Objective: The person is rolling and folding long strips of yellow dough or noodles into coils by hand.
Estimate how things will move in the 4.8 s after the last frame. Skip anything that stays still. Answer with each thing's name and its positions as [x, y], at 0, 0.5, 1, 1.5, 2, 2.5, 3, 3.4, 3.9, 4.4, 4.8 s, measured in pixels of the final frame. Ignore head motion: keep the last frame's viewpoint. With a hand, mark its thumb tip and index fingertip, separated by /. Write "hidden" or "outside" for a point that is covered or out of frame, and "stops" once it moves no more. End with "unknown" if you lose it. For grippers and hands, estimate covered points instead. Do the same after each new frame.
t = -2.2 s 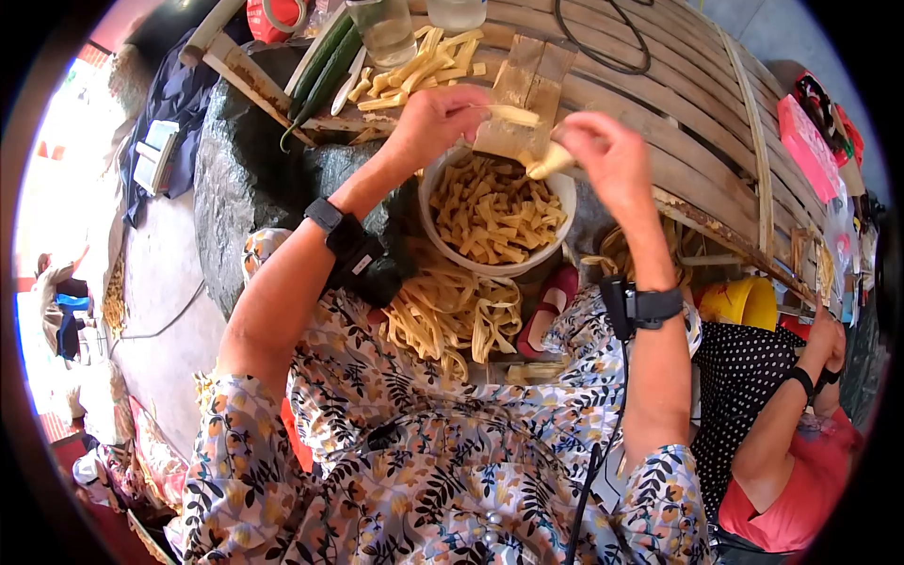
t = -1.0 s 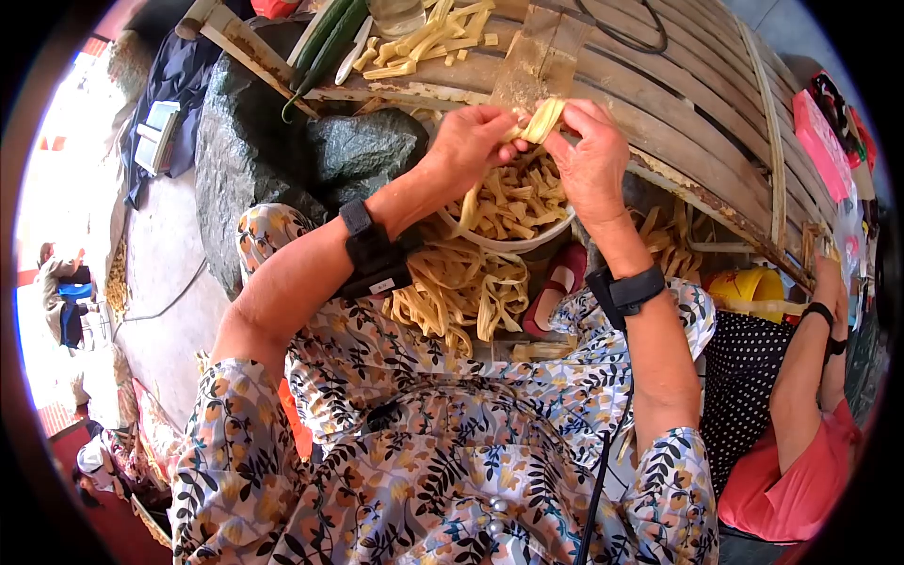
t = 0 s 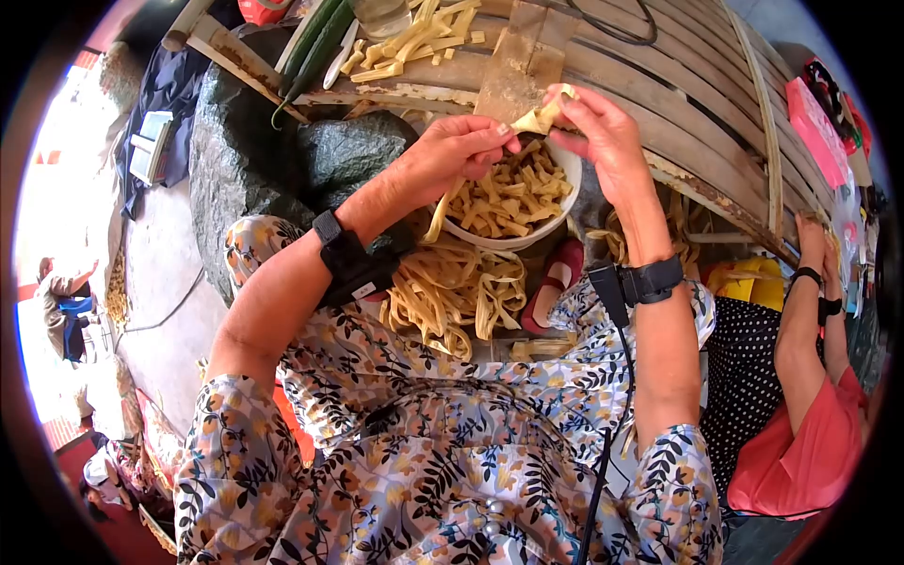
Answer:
yellow dough strip: [528, 123] [520, 115] [528, 30] [502, 34] [528, 131] [524, 146] [544, 107] [523, 144] [518, 126] stops
left hand: [506, 130]/[515, 151] [501, 116]/[504, 140] [501, 28]/[499, 39] [490, 39]/[488, 51] [519, 137]/[513, 129] [494, 128]/[496, 119] [527, 86]/[529, 109] [527, 140]/[551, 170] [512, 111]/[512, 118] [513, 106]/[526, 127] [501, 126]/[508, 151]
right hand: [560, 103]/[553, 95] [539, 107]/[532, 103] [568, 28]/[566, 31] [565, 52]/[565, 53] [527, 104]/[515, 116] [536, 158]/[533, 160] [544, 155]/[494, 136] [511, 147]/[506, 122] [509, 130]/[513, 134] [569, 93]/[561, 92] [552, 98]/[544, 95]

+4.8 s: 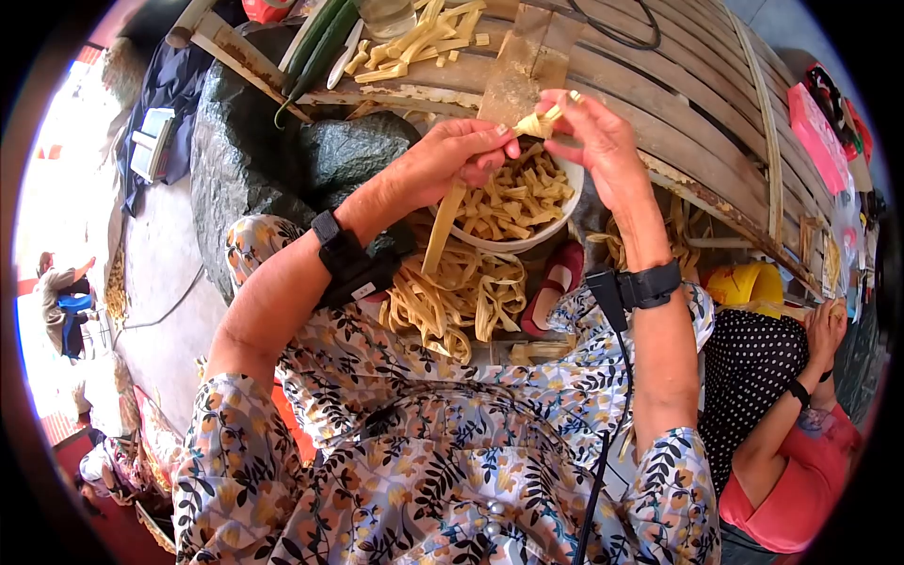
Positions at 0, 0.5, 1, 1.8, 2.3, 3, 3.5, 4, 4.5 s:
yellow dough strip: [525, 127] [520, 124] [532, 36] [432, 93] [477, 73] [541, 40] [536, 41] [486, 66] [515, 100]
left hand: [505, 130]/[512, 155] [501, 121]/[505, 146] [501, 35]/[499, 51] [441, 33]/[442, 34] [482, 98]/[486, 134] [510, 33]/[504, 36] [509, 31]/[504, 33] [477, 69]/[489, 71] [485, 81]/[486, 101]
right hand: [557, 103]/[548, 99] [543, 113]/[541, 116] [584, 36]/[582, 42] [457, 130]/[448, 120] [535, 97]/[512, 95] [590, 46]/[586, 42] [578, 47]/[574, 44] [553, 110]/[550, 98] [551, 82]/[543, 84]

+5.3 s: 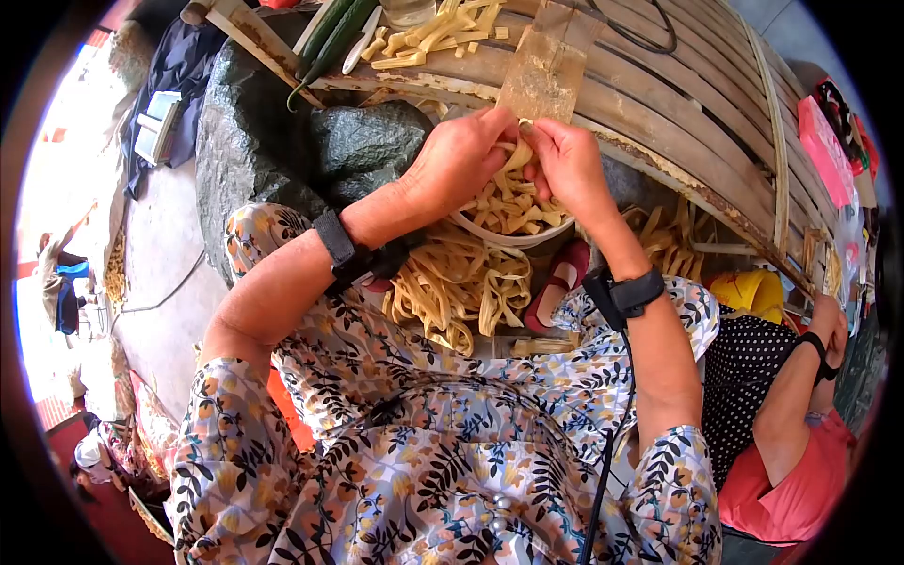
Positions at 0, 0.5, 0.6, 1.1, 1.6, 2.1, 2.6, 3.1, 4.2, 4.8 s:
yellow dough strip: [517, 150] [513, 130] [512, 128] [518, 142] [501, 108] [483, 101] [506, 155] [523, 181] [530, 37] [539, 22]
left hand: [497, 147]/[513, 130] [498, 127]/[499, 115] [498, 129]/[503, 115] [504, 142]/[509, 124] [477, 83]/[445, 115] [508, 115]/[518, 123] [522, 141]/[515, 169] [541, 134]/[553, 170] [531, 30]/[532, 34] [541, 18]/[541, 19]
right hand: [526, 130]/[520, 147] [516, 137]/[513, 136] [521, 132]/[514, 126] [537, 123]/[513, 126] [535, 126]/[524, 131] [527, 136]/[510, 148] [534, 135]/[532, 127] [545, 107]/[540, 118] [579, 52]/[568, 50] [584, 34]/[584, 31]

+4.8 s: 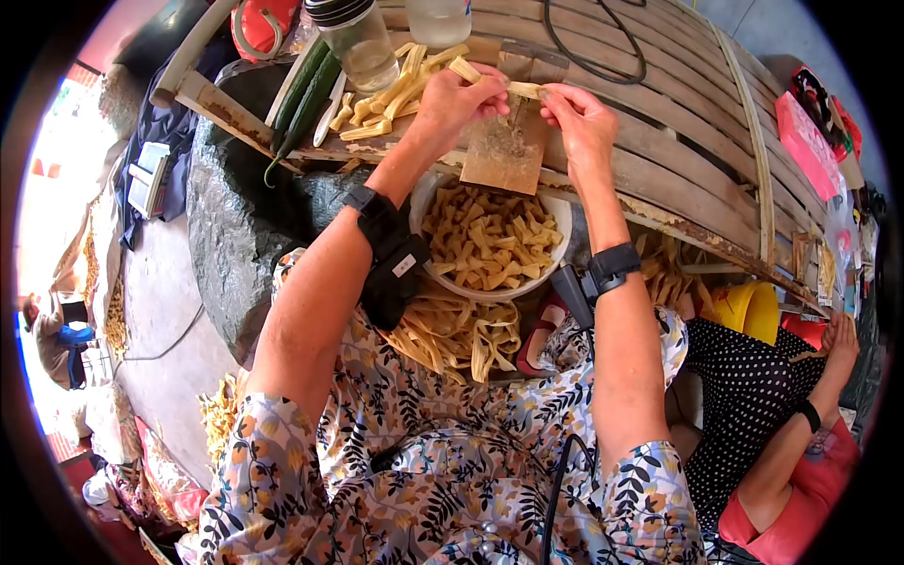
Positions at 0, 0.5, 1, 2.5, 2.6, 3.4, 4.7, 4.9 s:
yellow dough strip: [501, 85] [444, 104] [462, 214] hidden hidden hidden hidden hidden
long yellow dough strip: hidden hidden hidden [541, 187] [572, 181] [403, 282] [506, 259] [509, 220]
small yellow dough piece: hidden [540, 123] [528, 186] hidden hidden hidden hidden hidden
left hand: [502, 82]/[503, 81] [450, 100]/[462, 107] [462, 216]/[472, 221] [474, 234]/[482, 248] [457, 209]/[471, 227] [421, 159]/[409, 180] [488, 234]/[489, 238] [498, 231]/[510, 256]
right hand: [546, 92]/[546, 88] [556, 123]/[551, 117] [541, 190]/[531, 178] [630, 177]/[628, 137] [752, 191]/[754, 154] [435, 342]/[433, 311] [500, 296]/[481, 289] [488, 229]/[476, 204]

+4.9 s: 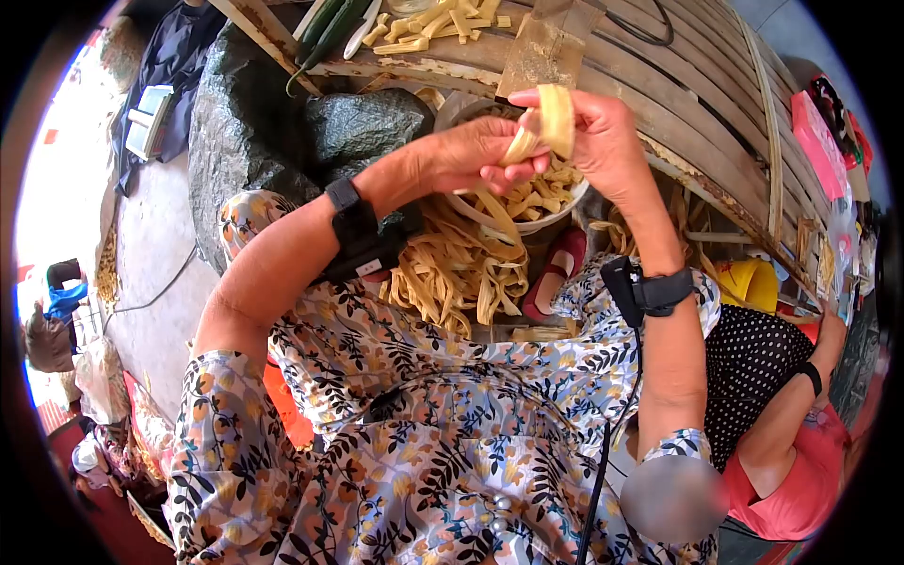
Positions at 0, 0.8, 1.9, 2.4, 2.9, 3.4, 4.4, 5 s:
long yellow dough strip: [551, 124] [535, 114] [551, 118] [547, 48] [549, 8] [454, 76] [534, 77] [558, 101]
left hand: [538, 135]/[545, 169] [525, 95]/[526, 104] [521, 118]/[522, 140] [517, 42]/[516, 55] [520, 5]/[514, 11] [498, 24]/[504, 37] [517, 67]/[522, 95] [548, 118]/[549, 159]
right hand: [531, 125]/[516, 104] [522, 113]/[523, 116] [532, 120]/[524, 113] [596, 52]/[595, 53] [587, 14]/[588, 16] [590, 61]/[580, 71] [564, 108]/[525, 100] [549, 128]/[526, 106]

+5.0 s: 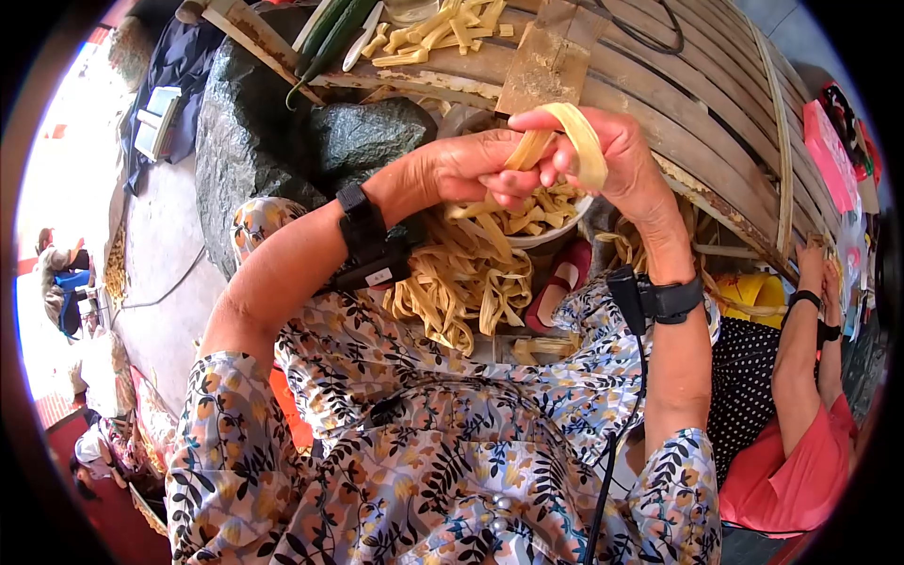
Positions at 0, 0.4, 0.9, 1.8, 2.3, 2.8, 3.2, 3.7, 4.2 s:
long yellow dough strip: [558, 124] [555, 119] [540, 122] [540, 114] [554, 35] [442, 146] [449, 201] [521, 129] [547, 151]
left hand: [548, 140]/[549, 181] [531, 110]/[541, 117] [542, 123]/[527, 114] [527, 109]/[532, 136] [522, 27]/[521, 42] [506, 32]/[501, 42] [526, 102]/[531, 91] [499, 106]/[500, 118] [544, 153]/[565, 195]
right hand: [547, 155]/[525, 130] [544, 123]/[556, 93] [540, 125]/[539, 122] [568, 105]/[559, 102] [614, 40]/[599, 42] [599, 49]/[592, 61] [589, 76]/[586, 71] [535, 175]/[506, 176] [535, 158]/[522, 131]

